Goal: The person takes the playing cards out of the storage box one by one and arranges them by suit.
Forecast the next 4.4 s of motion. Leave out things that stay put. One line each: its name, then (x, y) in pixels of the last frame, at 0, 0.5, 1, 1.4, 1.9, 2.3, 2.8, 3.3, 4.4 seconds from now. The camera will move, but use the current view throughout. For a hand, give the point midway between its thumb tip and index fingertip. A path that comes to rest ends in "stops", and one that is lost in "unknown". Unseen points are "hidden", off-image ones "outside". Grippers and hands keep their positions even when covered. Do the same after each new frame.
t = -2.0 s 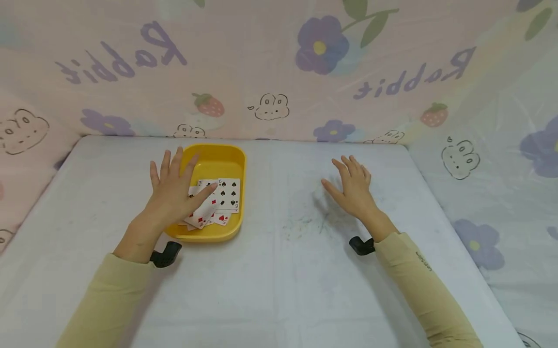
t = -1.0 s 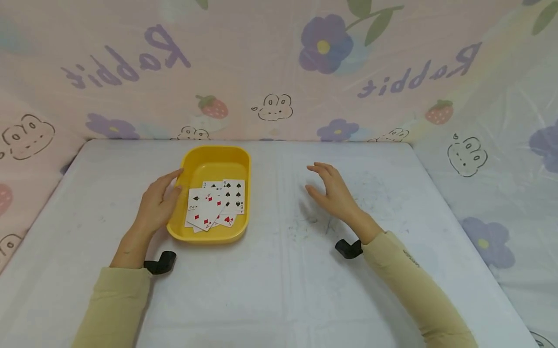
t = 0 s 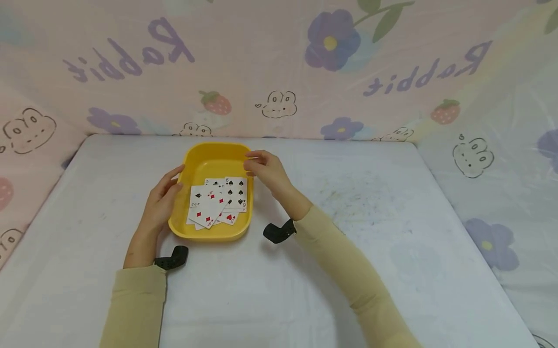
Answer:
four of diamonds card: (210, 208) (210, 208) (210, 208) (207, 212) (209, 209) (214, 194) (237, 179) (266, 168) (274, 172)
right hand: (246, 159) (220, 173) (210, 192) (208, 201) (214, 193) (214, 176) (234, 163) (263, 153) (273, 161)

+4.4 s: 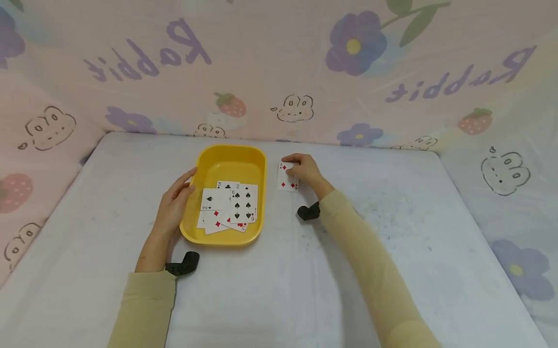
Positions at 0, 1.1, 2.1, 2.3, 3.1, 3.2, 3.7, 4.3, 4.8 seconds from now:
two of spades card: (216, 199) (216, 199) (216, 199) (212, 202) (214, 198) (215, 196) (221, 180) (237, 166) (262, 162)
right hand: (287, 166) (244, 152) (223, 185) (223, 190) (223, 190) (224, 187) (230, 171) (248, 156) (271, 153)

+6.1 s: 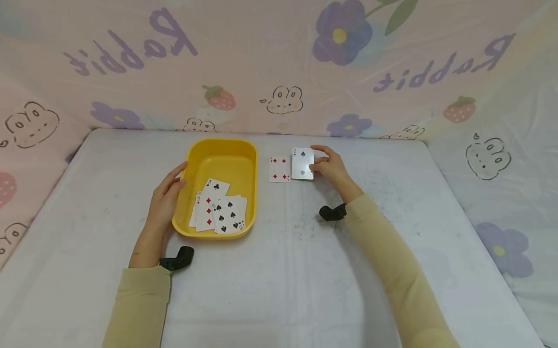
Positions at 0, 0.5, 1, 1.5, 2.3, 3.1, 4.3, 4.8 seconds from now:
right hand: (313, 156) (316, 160) (318, 164) (303, 155) (245, 152) (213, 173) (203, 202) (205, 203)

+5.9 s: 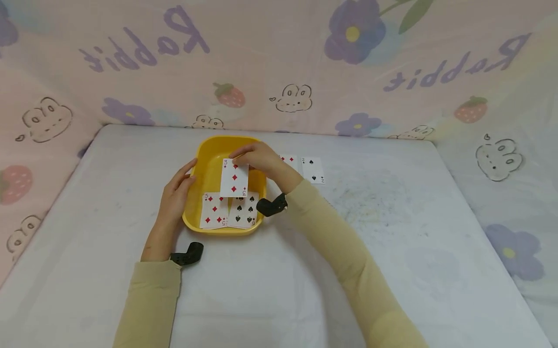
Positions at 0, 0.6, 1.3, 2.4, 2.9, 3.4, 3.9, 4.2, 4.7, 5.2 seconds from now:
three of diamonds card: (235, 178) (259, 169) (300, 167) (337, 171) stops
right hand: (232, 160) (257, 151) (300, 150) (336, 155) (340, 156) (339, 156) (340, 157) (337, 152) (311, 144) (282, 142)

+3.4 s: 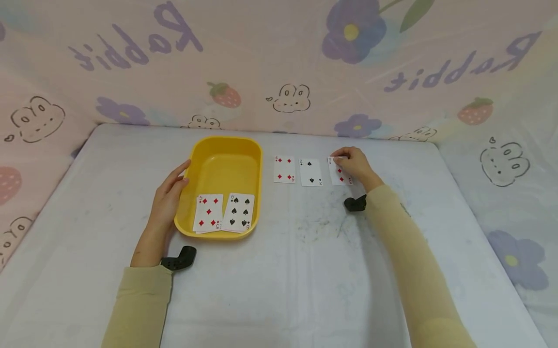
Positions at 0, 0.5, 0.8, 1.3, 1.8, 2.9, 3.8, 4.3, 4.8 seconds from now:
right hand: (337, 158) (339, 159) (336, 153) (308, 145) (278, 143) (210, 156) (198, 195) (203, 200) (203, 189)

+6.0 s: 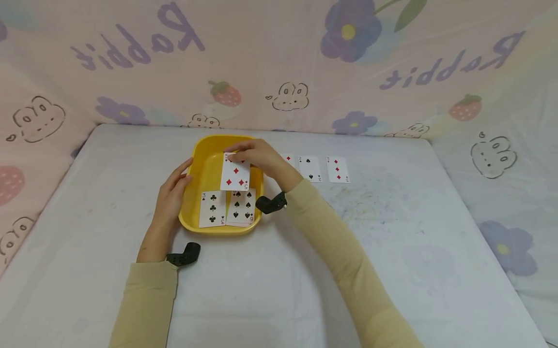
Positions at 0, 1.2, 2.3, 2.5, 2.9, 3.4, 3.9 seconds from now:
five of diamonds card: (235, 172) (296, 157) (352, 163) (359, 165) (365, 170) stops
right hand: (228, 155) (289, 140) (347, 146) (354, 149) (359, 154) (359, 156) (357, 148)

